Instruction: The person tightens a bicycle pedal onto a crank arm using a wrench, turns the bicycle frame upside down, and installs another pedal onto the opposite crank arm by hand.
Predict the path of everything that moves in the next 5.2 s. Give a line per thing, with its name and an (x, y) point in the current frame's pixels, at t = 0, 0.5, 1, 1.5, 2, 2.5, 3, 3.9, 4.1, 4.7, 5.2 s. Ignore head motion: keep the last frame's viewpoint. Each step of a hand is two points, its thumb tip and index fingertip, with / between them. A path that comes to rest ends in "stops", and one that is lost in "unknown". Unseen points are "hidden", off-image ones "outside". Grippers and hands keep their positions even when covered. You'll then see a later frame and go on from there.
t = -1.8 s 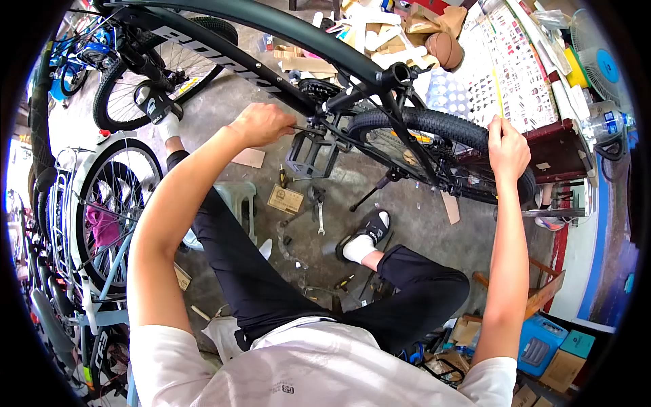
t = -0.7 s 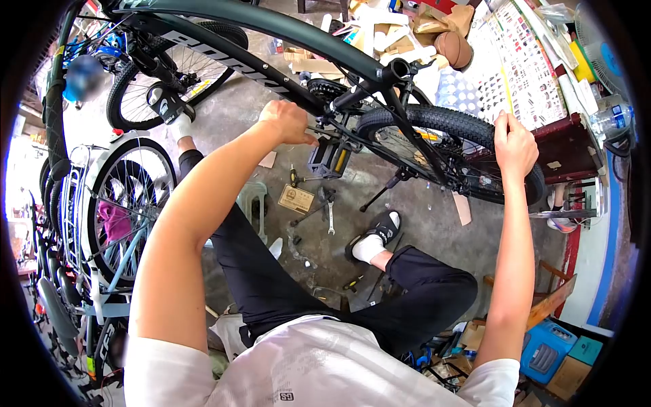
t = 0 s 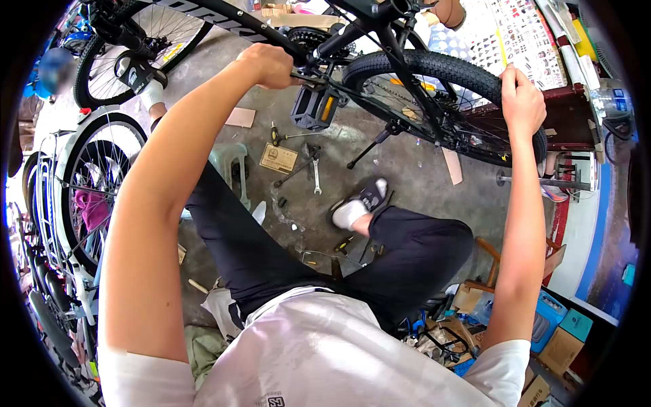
black mountain bicycle: (305, 43) (306, 32) (304, 23) (306, 25) (305, 22) (306, 23) (307, 20) (308, 14) (303, 18) (300, 27) (313, 21)
left hand: (302, 85)/(275, 76) (314, 64)/(287, 72) (302, 47)/(289, 57) (310, 55)/(287, 57) (296, 85)/(273, 79) (295, 83)/(274, 77) (293, 81)/(277, 74) (295, 89)/(271, 82) (295, 86)/(271, 81) (275, 89)/(266, 91) (286, 81)/(271, 80)
right hand: (509, 66)/(510, 75) (510, 66)/(510, 81) (514, 65)/(514, 78) (509, 66)/(509, 79) (482, 84)/(497, 82) (482, 106)/(492, 79) (483, 103)/(496, 79) (484, 105)/(497, 85) (483, 103)/(498, 87) (483, 106)/(498, 93) (488, 103)/(506, 93)

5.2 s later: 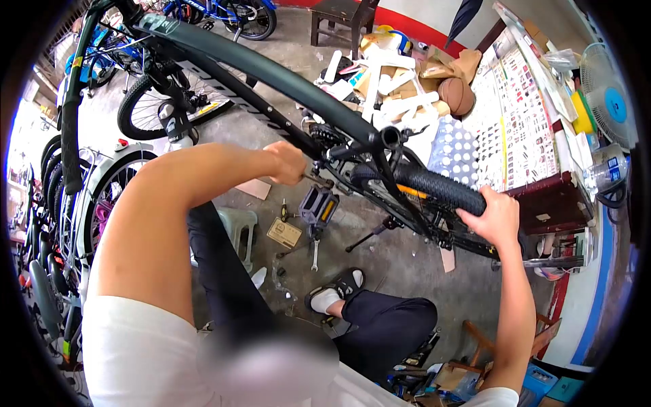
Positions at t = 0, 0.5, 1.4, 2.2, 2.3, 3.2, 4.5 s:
dark pedal wrench: (312, 178) (311, 182) (296, 169) (297, 203) (273, 190) (245, 145) (308, 172)
black pedal with orange reflector: (318, 206) (318, 206) (323, 206) (318, 205) (291, 192) (255, 168) (315, 202)
left hand: (297, 178)/(285, 173) (295, 180)/(283, 177) (293, 173)/(276, 168) (311, 202)/(306, 206) (286, 190)/(280, 192) (236, 141)/(237, 139) (299, 172)/(302, 167)

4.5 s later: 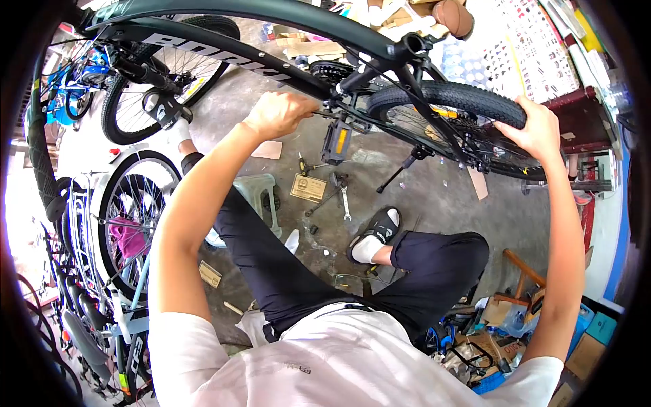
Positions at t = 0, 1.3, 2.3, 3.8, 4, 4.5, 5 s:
black mountain bicycle: (328, 67) (327, 63) (326, 69) (298, 94) (307, 86) (322, 78) (304, 98)
dark pedal wrench: (319, 113) (342, 121) (330, 125) (330, 134) (332, 127) (331, 129) (329, 132)
black pedal with orange reflector: (337, 142) (354, 151) stops
left hand: (310, 115)/(311, 110) (330, 127)/(333, 120) (330, 130)/(303, 130) (307, 130)/(311, 127) (313, 126)/(312, 127) (318, 129)/(303, 131) (315, 127)/(319, 125)
right hand: (502, 124)/(519, 110) (347, 145)/(360, 116) (341, 148)/(350, 119) (342, 159)/(347, 133) (342, 157)/(348, 128) (342, 154)/(350, 122) (341, 157)/(345, 131)

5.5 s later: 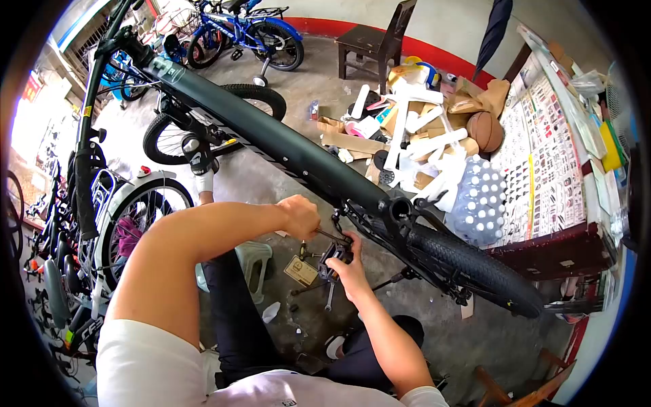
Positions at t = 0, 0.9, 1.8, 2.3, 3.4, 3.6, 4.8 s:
dark pedal wrench: (329, 235) (326, 230) (298, 289) (355, 295) (309, 318) (309, 318) (319, 305)
black pedal with orange reflector: (336, 260) (334, 252) (310, 235) stops
left hand: (314, 234)/(303, 229) (314, 235)/(306, 228) (300, 300)/(307, 291) (353, 301)/(355, 289) (305, 325)/(308, 322) (304, 329)/(307, 326) (315, 311)/(319, 305)
right hand: (328, 261)/(343, 234) (326, 262)/(352, 236) (354, 352)/(353, 345) (337, 367)/(335, 361) unknown

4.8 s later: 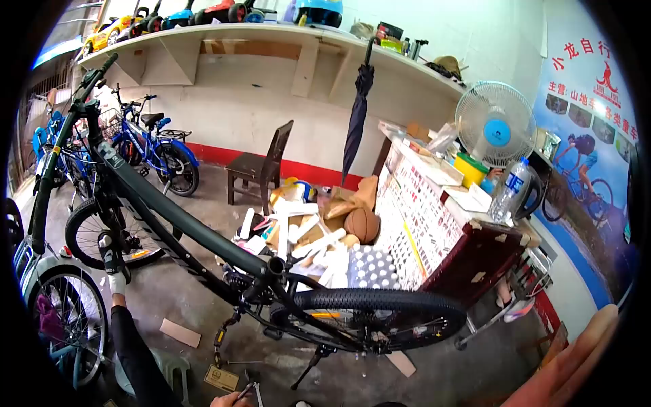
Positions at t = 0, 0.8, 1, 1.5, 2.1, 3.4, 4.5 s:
dark pedal wrench: (245, 391) (265, 352) (261, 352) (259, 352) (243, 358) (218, 342) hidden
left hand: (243, 396)/(246, 391) (261, 360)/(268, 348) (258, 360)/(265, 348) (257, 361)/(259, 350) (239, 364)/(241, 356) (224, 348)/(228, 355) (250, 375)/(248, 369)
right hand: (538, 396)/(558, 353) outside outside unknown

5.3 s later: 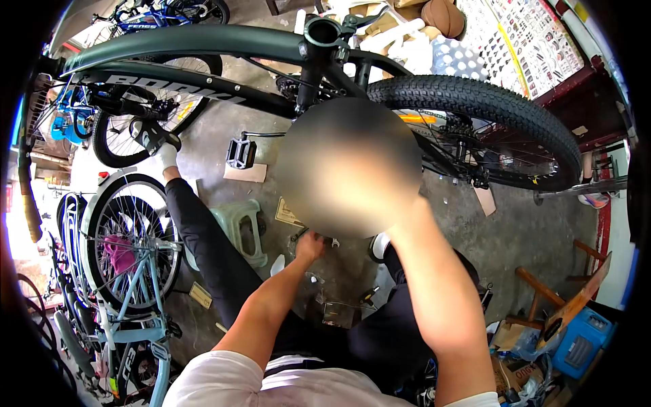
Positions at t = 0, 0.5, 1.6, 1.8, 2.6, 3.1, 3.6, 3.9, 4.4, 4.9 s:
black mountain bicycle: (287, 86) (287, 86) (264, 81) (269, 81) (308, 66) (326, 75) (343, 103) (333, 118) (344, 131) (355, 135)
left hand: (322, 236)/(318, 232) (320, 211)/(316, 200) unknown
right hand: (318, 194)/(328, 177) (311, 201)/(314, 181) (363, 113)/(384, 76) (374, 113)/(389, 81) (423, 96)/(453, 51) (526, 130)/(541, 101) (598, 200)/(605, 181) (598, 201)/(606, 180) (588, 218)/(601, 191) (585, 198)/(592, 186)

